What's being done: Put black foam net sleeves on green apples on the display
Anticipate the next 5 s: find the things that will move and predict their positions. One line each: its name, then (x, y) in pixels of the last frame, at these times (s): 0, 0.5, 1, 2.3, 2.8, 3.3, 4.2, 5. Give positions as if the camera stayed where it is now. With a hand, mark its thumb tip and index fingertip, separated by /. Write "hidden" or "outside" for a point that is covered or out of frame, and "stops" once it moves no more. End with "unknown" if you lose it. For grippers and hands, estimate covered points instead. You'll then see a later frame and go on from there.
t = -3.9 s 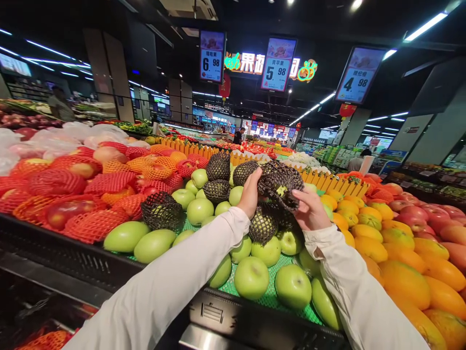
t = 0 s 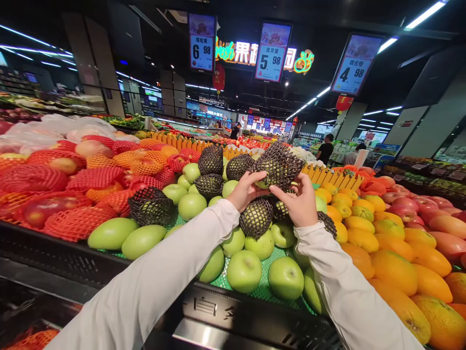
green apple: (275, 169) (271, 175) (266, 180) (277, 180) (279, 178) (282, 180) (283, 184) (283, 186)
black foam net sleeve: (279, 166) (275, 173) (269, 177) (279, 179) (281, 177) (282, 179) (276, 180) (283, 185)
left hand: (267, 173)/(266, 175) (269, 181)/(264, 172) (257, 167)/(261, 171) unknown
right hand: (269, 188)/(287, 177) (277, 183)/(289, 169) (284, 191)/(274, 196) (274, 190)/(281, 174) (278, 187)/(286, 175) (278, 187)/(297, 171) (282, 182)/(281, 180) (299, 174)/(281, 176)

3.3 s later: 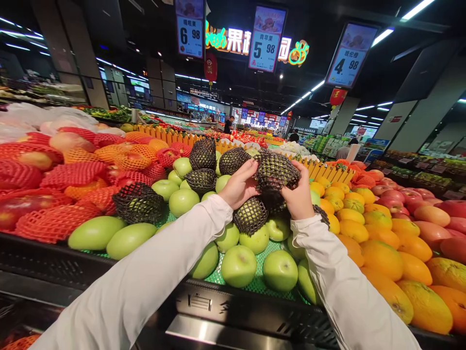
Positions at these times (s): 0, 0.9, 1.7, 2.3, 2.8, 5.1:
green apple: (276, 173) (277, 177) (277, 180) (159, 153) (158, 181) (158, 181)
black foam net sleeve: (277, 172) (270, 173) (277, 179) (159, 152) (158, 181) (158, 181)
left hand: (262, 162)/(261, 162) (255, 155)/(249, 163) (279, 199)/(275, 159) (177, 149)/(151, 154) (186, 154)/(159, 151) unknown
right hand: (273, 181)/(291, 165) (276, 176)/(275, 173) (294, 167)/(275, 170) (282, 168)/(277, 169) (283, 168)/(278, 169) unknown

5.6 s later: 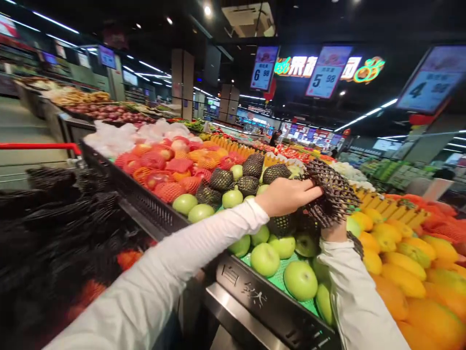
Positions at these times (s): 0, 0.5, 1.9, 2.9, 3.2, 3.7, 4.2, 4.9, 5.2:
green apple: (264, 194) (264, 194) (267, 197) (266, 172) (267, 168) (294, 181) (300, 191) (297, 205) (295, 212)
black foam net sleeve: (329, 193) (302, 192) (325, 194) (310, 204) (305, 207) (286, 230) (305, 221) (302, 206) (304, 221)
left hand: (297, 197)/(305, 194) (302, 200)/(296, 200) (262, 200)/(270, 188) (261, 162)/(263, 168) (262, 161)/(266, 164) (302, 181)/(298, 180) (304, 187)/(310, 185) unknown
right hand: (326, 196)/(314, 200) (300, 199)/(296, 196) (338, 195)/(334, 195) (324, 192)/(319, 192) (320, 194)/(317, 195) (293, 210)/(293, 206) (305, 199)/(313, 200) (315, 194)/(319, 202) (314, 191)/(318, 197)

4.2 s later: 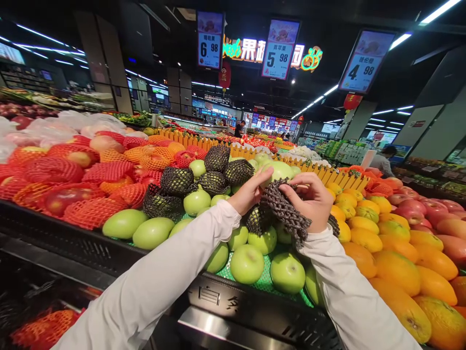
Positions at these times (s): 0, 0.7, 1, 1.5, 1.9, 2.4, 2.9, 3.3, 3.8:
green apple: (276, 177) (275, 196) (274, 204) (270, 174) (274, 180) (285, 178) (289, 179) (286, 169) (284, 172)
black foam net sleeve: (285, 210) (280, 194) (284, 210) (275, 173) (276, 180) (289, 178) (291, 178) (286, 167) (284, 170)
right hand: (282, 185)/(290, 185) (292, 177)/(295, 186) (290, 174)/(293, 180) (302, 181)/(296, 175) (274, 197)/(281, 176) (275, 191)/(292, 173) (281, 191)/(302, 178) (287, 185)/(306, 175) (278, 191)/(304, 167)

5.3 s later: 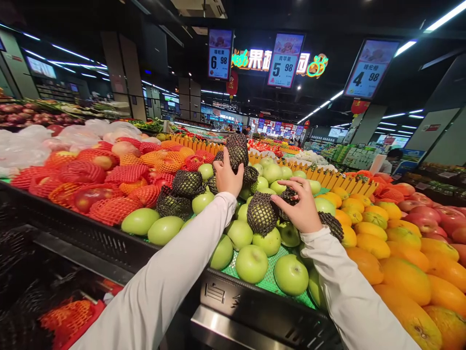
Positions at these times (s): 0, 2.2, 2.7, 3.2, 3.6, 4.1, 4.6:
green apple: (236, 153) (255, 162) stops
black foam net sleeve: (236, 152) (255, 161) stops
black foam net sleeve: hidden hidden hidden (127, 131) (288, 180) (277, 176) (279, 183)
right hand: (273, 196)/(277, 184) (267, 204)/(266, 201) (267, 204)/(266, 201) (272, 193)/(273, 187) (292, 182)/(291, 180) (294, 183)/(295, 179) (286, 192)/(296, 190)

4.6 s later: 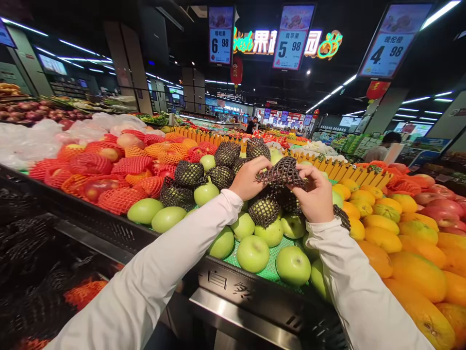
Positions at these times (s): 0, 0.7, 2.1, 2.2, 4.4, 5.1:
black foam net sleeve: (282, 173) (275, 166) (286, 184) (286, 182) (264, 217) (296, 169)
left hand: (271, 175)/(269, 176) (262, 174)/(266, 174) (263, 179)/(265, 182) (265, 176)/(259, 184) (252, 215)/(252, 202) (251, 213)/(257, 194)
right hand: (289, 182)/(300, 180) (284, 178)/(288, 169) (299, 174)/(305, 186) (305, 167)/(305, 178) (258, 225)/(264, 218) (293, 177)/(299, 155)

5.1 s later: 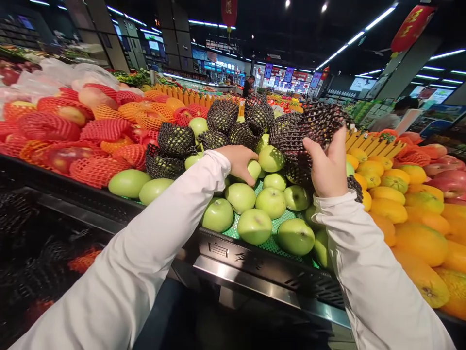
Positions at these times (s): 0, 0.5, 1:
black foam net sleeve: (309, 131) (297, 138) (287, 144)
green apple: (250, 169) (247, 167) (245, 160)
left hand: (252, 185)/(258, 165) (256, 176)/(253, 165) (260, 155)/(254, 158)

